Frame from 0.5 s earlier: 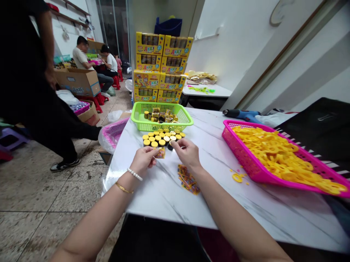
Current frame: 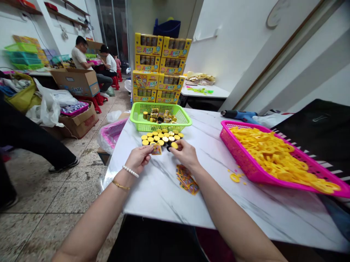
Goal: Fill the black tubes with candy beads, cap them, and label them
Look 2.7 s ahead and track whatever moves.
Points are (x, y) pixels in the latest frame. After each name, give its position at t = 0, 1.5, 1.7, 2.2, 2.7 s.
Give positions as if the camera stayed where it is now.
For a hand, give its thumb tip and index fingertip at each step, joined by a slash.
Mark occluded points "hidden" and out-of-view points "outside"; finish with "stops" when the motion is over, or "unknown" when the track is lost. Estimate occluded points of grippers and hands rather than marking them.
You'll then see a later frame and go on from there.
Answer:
black tube with yellow cap: (173, 146) (168, 151) (169, 148) (164, 152) (161, 151)
left hand: (157, 147)/(155, 149) (160, 147)/(157, 150) (159, 145)/(154, 143) (164, 155)/(162, 149) (163, 151)/(160, 148)
right hand: (171, 147)/(174, 146) (164, 155)/(170, 150) (166, 154)/(170, 146) (164, 156)/(164, 148) (165, 156)/(162, 149)

